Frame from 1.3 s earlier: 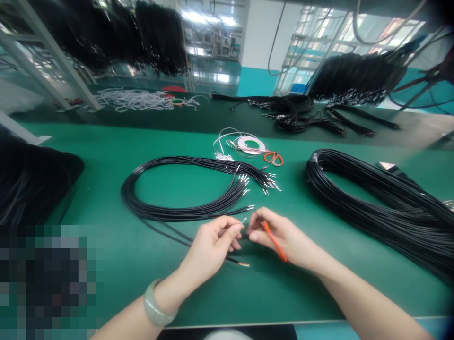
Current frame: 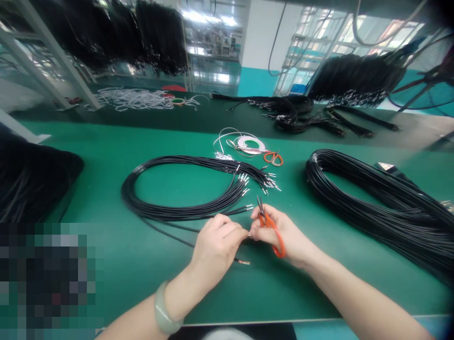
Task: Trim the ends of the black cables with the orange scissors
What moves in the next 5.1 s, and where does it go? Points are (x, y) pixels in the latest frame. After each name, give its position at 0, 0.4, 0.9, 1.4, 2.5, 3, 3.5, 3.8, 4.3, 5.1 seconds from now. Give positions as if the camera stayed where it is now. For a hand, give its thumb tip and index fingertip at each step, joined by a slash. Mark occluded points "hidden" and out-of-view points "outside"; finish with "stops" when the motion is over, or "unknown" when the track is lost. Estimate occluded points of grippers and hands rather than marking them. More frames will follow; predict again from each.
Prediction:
orange-handled scissors: (270, 228) (270, 226) (261, 181) (241, 154) (269, 222) (270, 229) (276, 236) (279, 246) (281, 242) (278, 244)
black cable: (233, 236) (235, 231) (233, 229) (225, 224) (232, 232) (231, 229) (234, 234) (233, 236) stops
left hand: (245, 236)/(249, 238) (244, 236)/(249, 233) (242, 230)/(248, 230) (236, 220)/(237, 222) (244, 224)/(242, 232) (237, 225)/(246, 221) (247, 234)/(244, 239) (250, 237)/(248, 246) (254, 234)/(247, 236) (255, 236)/(247, 240)
right hand: (250, 234)/(254, 219) (252, 231)/(253, 218) (245, 178)/(251, 171) (233, 154)/(234, 148) (247, 224)/(255, 215) (245, 234)/(255, 222) (250, 243)/(257, 226) (255, 242)/(260, 236) (258, 240)/(262, 231) (254, 240)/(257, 236)

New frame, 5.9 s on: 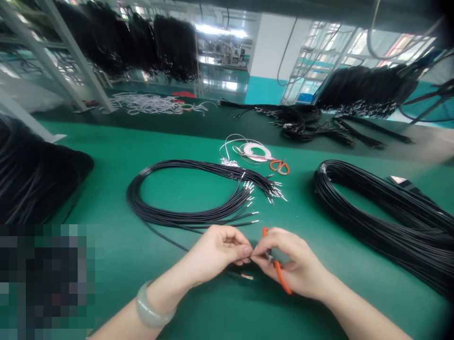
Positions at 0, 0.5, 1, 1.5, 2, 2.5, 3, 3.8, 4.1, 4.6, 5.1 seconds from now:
orange-handled scissors: (275, 264) (284, 272) (280, 281) (277, 282) (274, 282) (277, 242) (277, 234) (269, 231) (286, 236) (265, 256) (264, 257)
black cable: (238, 248) (237, 255) (239, 262) (241, 264) (241, 265) (237, 286) stops
black cable: hidden hidden hidden hidden hidden (238, 224) (238, 224) (245, 223) (240, 227) (236, 233) (235, 236)
left hand: (260, 253)/(252, 253) (252, 254)/(245, 261) (253, 260)/(249, 268) (251, 261)/(251, 271) (253, 261)/(252, 272) (231, 164)/(231, 167) (222, 175)/(229, 162) (244, 227)/(253, 221) (249, 230)/(254, 230) (251, 236)/(254, 234) (251, 238)/(251, 240)
right hand: (262, 260)/(258, 259) (269, 300)/(272, 281) (268, 316)/(277, 291) (262, 308)/(271, 284) (260, 301)/(272, 284) (259, 251)/(263, 233) (261, 233)/(265, 221) (258, 222)/(258, 217) (265, 225)/(268, 222) (243, 251)/(254, 245) (241, 257)/(256, 252)

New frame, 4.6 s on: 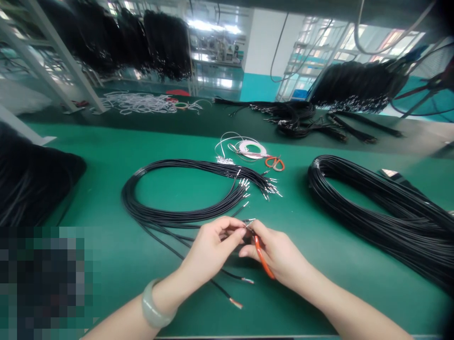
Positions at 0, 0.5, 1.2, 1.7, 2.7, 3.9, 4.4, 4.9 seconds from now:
orange-handled scissors: (260, 251) (260, 252) (260, 248) (262, 253) (275, 238) (284, 220) (235, 159) (272, 235)
black cable: (231, 230) (231, 233) (230, 232) (228, 233) (236, 240) (235, 233) (230, 237) (229, 233)
left hand: (246, 232)/(249, 230) (247, 234)/(247, 236) (244, 232)/(248, 237) (239, 233)/(244, 235) (246, 241)/(251, 249) (243, 232)/(249, 229) (237, 236)/(245, 237) (242, 230)/(244, 235)
right hand: (239, 247)/(249, 242) (237, 254)/(252, 247) (239, 255)/(248, 246) (242, 253)/(252, 253) (255, 250)/(258, 235) (260, 214)/(266, 206) (228, 154)/(231, 153) (248, 226)/(256, 220)

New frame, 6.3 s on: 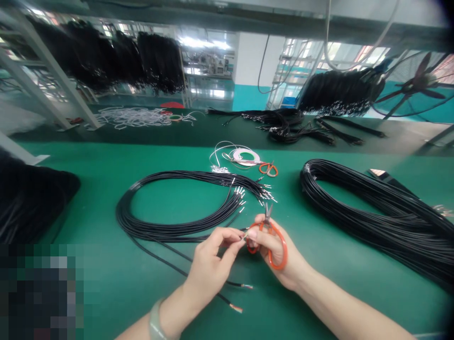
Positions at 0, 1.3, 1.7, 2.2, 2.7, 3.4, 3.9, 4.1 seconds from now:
orange-handled scissors: (269, 238) (274, 261) (272, 260) (268, 258) (277, 257) (279, 228) (272, 235) (271, 235)
black cable: (231, 243) (225, 236) (226, 238) (227, 240) (233, 233) (235, 233) (231, 241) (231, 242)
left hand: (240, 244)/(240, 243) (235, 233)/(235, 235) (237, 236)/(239, 238) (237, 239)/(241, 242) (232, 226)/(232, 228) (220, 165)/(220, 168) (244, 243)/(248, 249) (244, 241)/(247, 250)
right hand: (251, 233)/(255, 222) (254, 270)/(256, 270) (252, 268)/(255, 272) (248, 264)/(253, 267) (259, 264)/(262, 266) (262, 219)/(264, 226) (249, 236)/(258, 225) (249, 236)/(257, 225)

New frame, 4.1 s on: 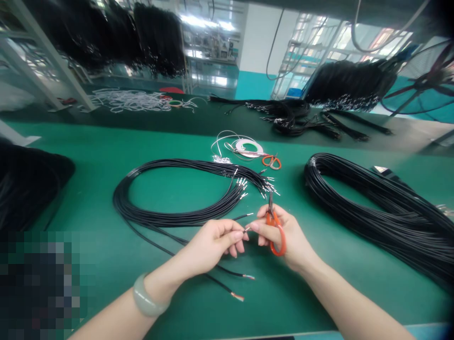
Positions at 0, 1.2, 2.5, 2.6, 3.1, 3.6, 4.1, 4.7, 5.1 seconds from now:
orange-handled scissors: (274, 228) (259, 224) (259, 239) (261, 238) (264, 245) (274, 245) (257, 252) stops
black cable: (232, 233) (235, 281) stops
black cable: (238, 217) (235, 224) (228, 237) (229, 236) (230, 242) (230, 228) (230, 231) stops
left hand: (245, 233)/(248, 241) (246, 262)/(254, 259) (243, 235)/(243, 240) (244, 236)/(243, 239) (245, 239)/(247, 244) (244, 227)/(244, 225) (245, 229)/(247, 229) (243, 230)/(246, 232) (243, 232)/(246, 233)
right hand: (251, 228)/(259, 217) (256, 219)/(249, 215) (245, 235)/(247, 228) (246, 233)/(249, 225) (248, 241)/(250, 231) (252, 233)/(258, 232) (240, 243)/(250, 242) (235, 246)/(247, 241) (237, 247)/(247, 244)

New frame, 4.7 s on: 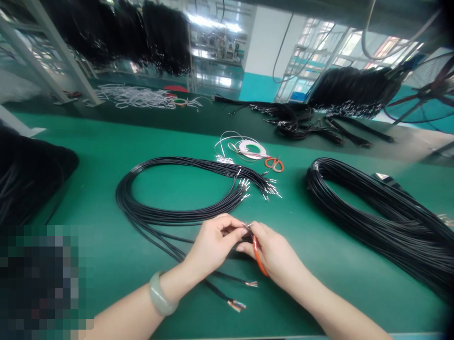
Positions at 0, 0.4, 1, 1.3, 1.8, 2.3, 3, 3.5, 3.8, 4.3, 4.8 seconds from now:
orange-handled scissors: (257, 250) (259, 250) (262, 251) (263, 250) (278, 236) (276, 237) (276, 235) (272, 237) (269, 237) (267, 237) (275, 234)
black cable: (231, 230) (231, 232) (233, 234) (233, 231) (234, 232) (232, 234) (237, 240) (238, 237) (230, 226) (230, 228) (232, 231)
left hand: (245, 230)/(248, 233) (245, 232)/(248, 234) (248, 232)/(249, 242) (248, 232)/(247, 233) (249, 233)/(248, 237) (248, 236)/(244, 239) (250, 242)/(252, 248) (247, 238)/(251, 243) (243, 225)/(240, 230) (243, 226)/(245, 229) (248, 231)/(249, 235)
right hand: (236, 246)/(248, 241) (239, 247)/(249, 245) (241, 252)/(249, 247) (244, 253)/(251, 246) (251, 236)/(260, 225) (251, 237)/(259, 227) (256, 244)/(258, 229) (254, 238)/(254, 227) (246, 238)/(253, 227) (246, 232)/(253, 222) (252, 229)/(259, 217)

